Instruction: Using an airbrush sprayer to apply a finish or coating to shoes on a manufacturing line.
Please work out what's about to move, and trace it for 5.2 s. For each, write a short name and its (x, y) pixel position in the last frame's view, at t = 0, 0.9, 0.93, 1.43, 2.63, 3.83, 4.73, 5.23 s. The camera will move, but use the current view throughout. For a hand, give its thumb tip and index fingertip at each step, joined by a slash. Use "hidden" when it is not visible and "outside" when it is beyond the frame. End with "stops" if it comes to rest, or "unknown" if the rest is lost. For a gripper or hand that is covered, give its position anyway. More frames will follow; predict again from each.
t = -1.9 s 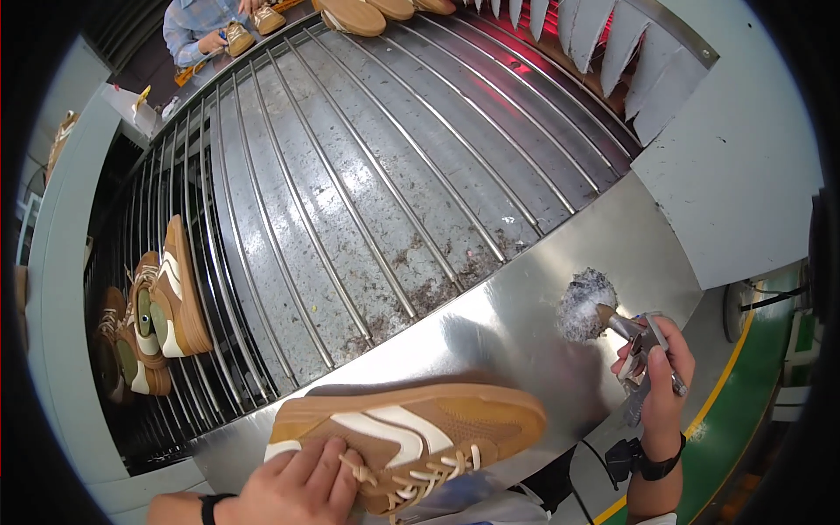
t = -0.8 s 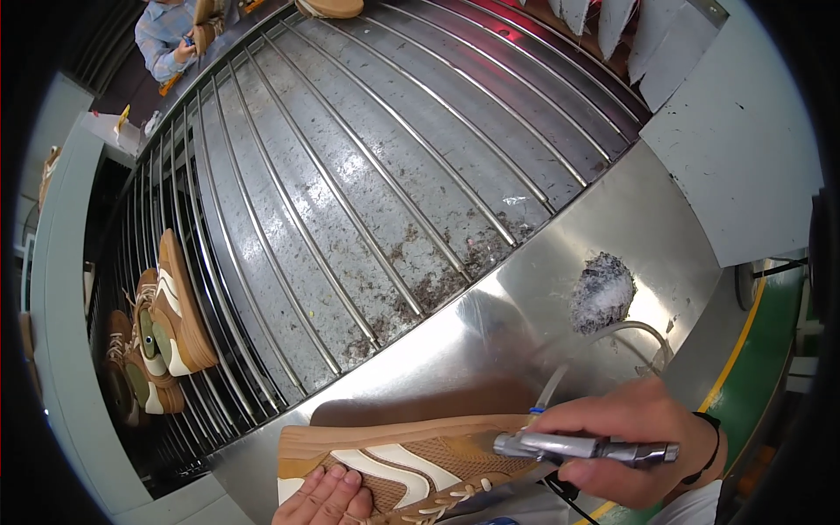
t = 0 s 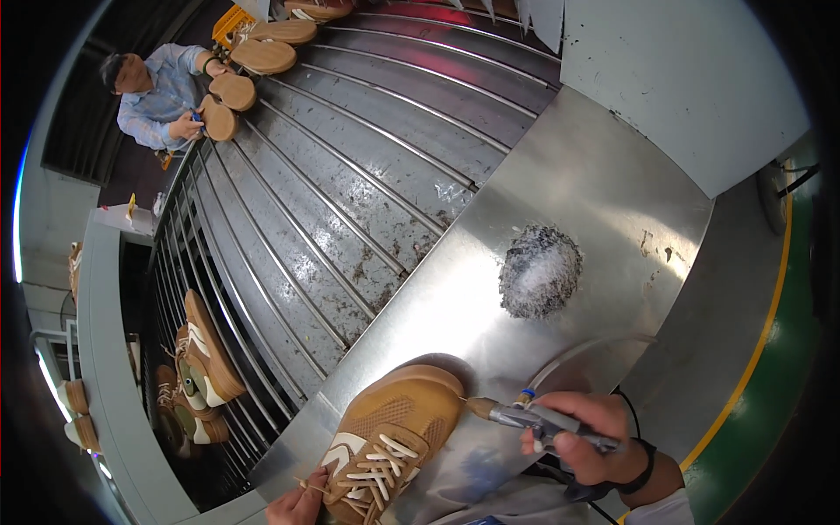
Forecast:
metal airbrush sprayer: (545, 423) (593, 363) (595, 362) (618, 350) (623, 340) (376, 451) outside (566, 388)
brown sneaker with white stripes: (387, 440) (347, 115) (357, 94) (386, 51) stops
brown sneaker with white stripes: (206, 354) (206, 354) (206, 354) (203, 350) (273, 399) (321, 434) (320, 435) (313, 436)
left hand: (358, 520)/(327, 473) (260, 122)/(282, 122) (255, 100)/(277, 100) (234, 387)/(204, 375) (251, 431)/(262, 404) (337, 519)/(347, 457) (328, 518)/(344, 459) (309, 492)/(312, 435)
right hand: (550, 443)/(530, 407) (616, 382)/(590, 337) (616, 381)/(589, 336) (656, 355)/(633, 308) (655, 333)/(636, 292) (355, 462)/(374, 420) outside/(425, 516) (586, 403)/(582, 344)

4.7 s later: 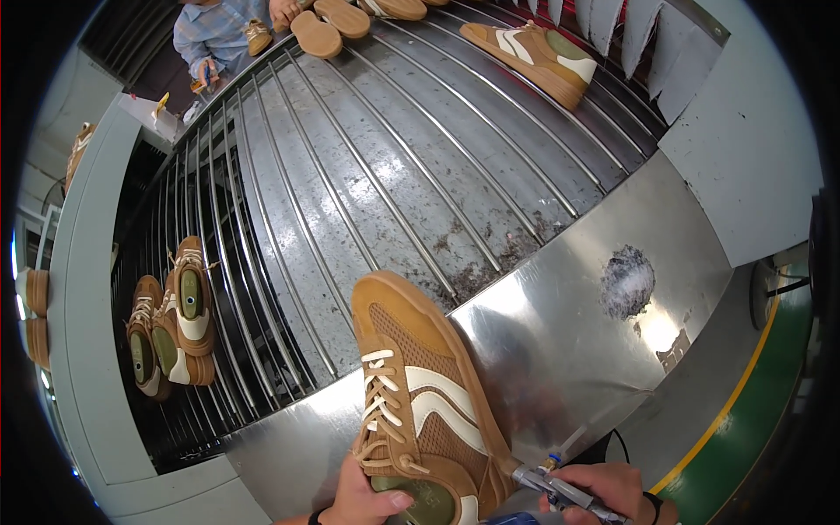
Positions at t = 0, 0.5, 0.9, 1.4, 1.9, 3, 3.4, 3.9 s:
metal airbrush sprayer: (564, 492) (655, 364) (550, 349) (610, 365) (682, 361) (339, 352) (409, 400) (468, 402)
brown sneaker with white stripes: (423, 400) (422, 404) (458, 425) (458, 417) (427, 433) (377, 410) (378, 407) (402, 409)
left hand: (410, 500)/(407, 431) (388, 469)/(375, 402) (422, 494)/(419, 415) (412, 494)/(407, 419) (379, 463)/(380, 456) (400, 475)/(395, 462) stops
right hand: (569, 516)/(557, 475) (677, 368)/(661, 336) (520, 377)/(536, 320) (597, 406)/(610, 335) (712, 351)/(683, 331) (315, 373)/(320, 340) (375, 426)/(411, 388) (452, 427)/(453, 374)

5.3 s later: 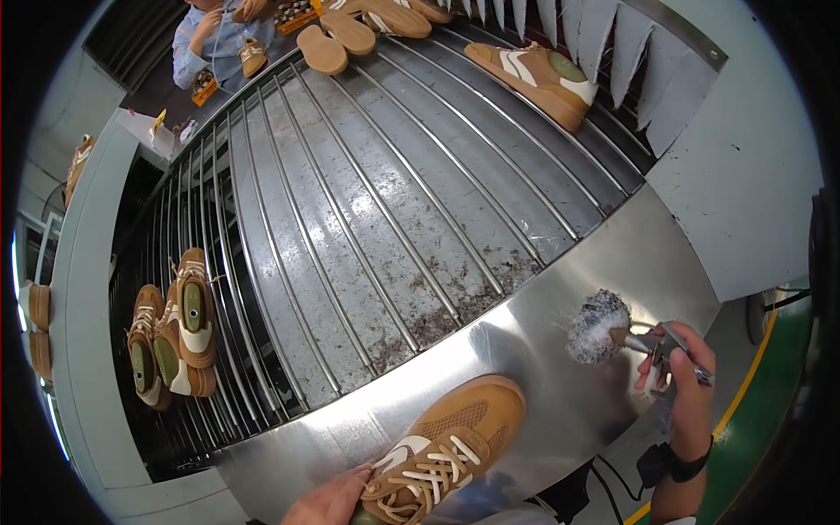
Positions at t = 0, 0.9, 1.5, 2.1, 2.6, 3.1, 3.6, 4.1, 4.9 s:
metal airbrush sprayer: (659, 352) (524, 341) (574, 472) (649, 388) (607, 447) (635, 403) (646, 399) (636, 392) (639, 387)
brown sneaker with white stripes: (444, 449) (446, 451) (444, 447) (411, 443) (451, 451) (489, 204) (520, 109) stops
brown sneaker with white stripes: (146, 346) (146, 346) (146, 346) (146, 346) (146, 346) (146, 346) (146, 346) (146, 336) (230, 446)
left hand: outside/(369, 486) outside/(372, 480) (367, 524)/(366, 477) (373, 523)/(381, 488) outside/(441, 491) (483, 188)/(480, 183) (295, 350)/(267, 310) (157, 351)/(134, 336) (227, 488)/(218, 454)
right hand: (673, 349)/(655, 332) (509, 349)/(502, 360) (573, 485)/(570, 455) (654, 390)/(649, 360) (617, 465)/(599, 423) (655, 410)/(644, 376) (672, 403)/(664, 366) (665, 394)/(655, 359) (671, 397)/(668, 356)

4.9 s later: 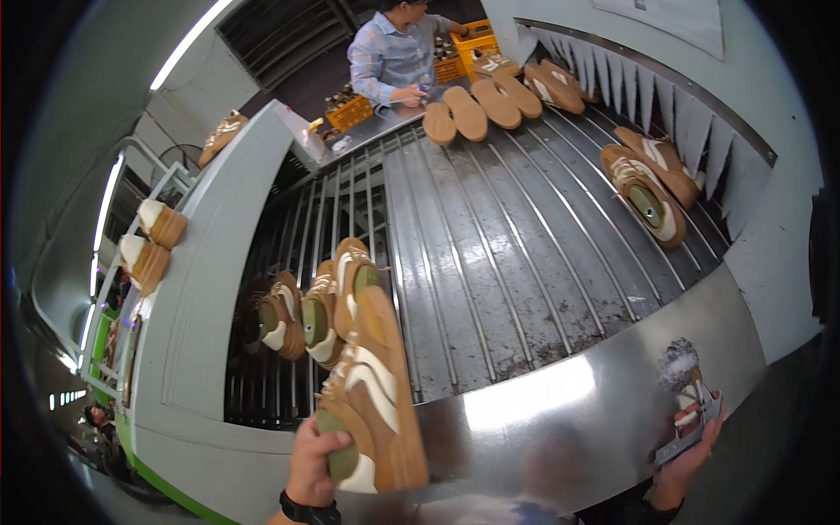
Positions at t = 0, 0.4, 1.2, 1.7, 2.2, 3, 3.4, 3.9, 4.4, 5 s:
metal airbrush sprayer: (692, 413) (662, 413) (601, 394) (607, 408) (598, 359) (583, 390) (695, 397) (588, 418) (640, 355) (638, 375)
brown sneaker with white stripes: (373, 400) (516, 425) (520, 413) (520, 412) (516, 417) (512, 422) (515, 417) (514, 418) (513, 418) (516, 410)
left hand: (347, 437)/(347, 408) (486, 471)/(491, 435) (495, 486)/(494, 430) (496, 492)/(494, 432) (486, 487)/(484, 435) (476, 492)/(484, 441) (486, 490)/(488, 441) (482, 490)/(480, 443) (482, 488)/(483, 447) (486, 489)/(487, 441)
right hand: (714, 420)/(716, 392) (668, 422)/(657, 400) (604, 408)/(598, 394) (616, 437)/(609, 412) (572, 376)/(585, 347) (556, 437)/(564, 382) (693, 400)/(708, 381) (567, 453)/(579, 413) (629, 414)/(638, 372) (571, 451)/(572, 443)

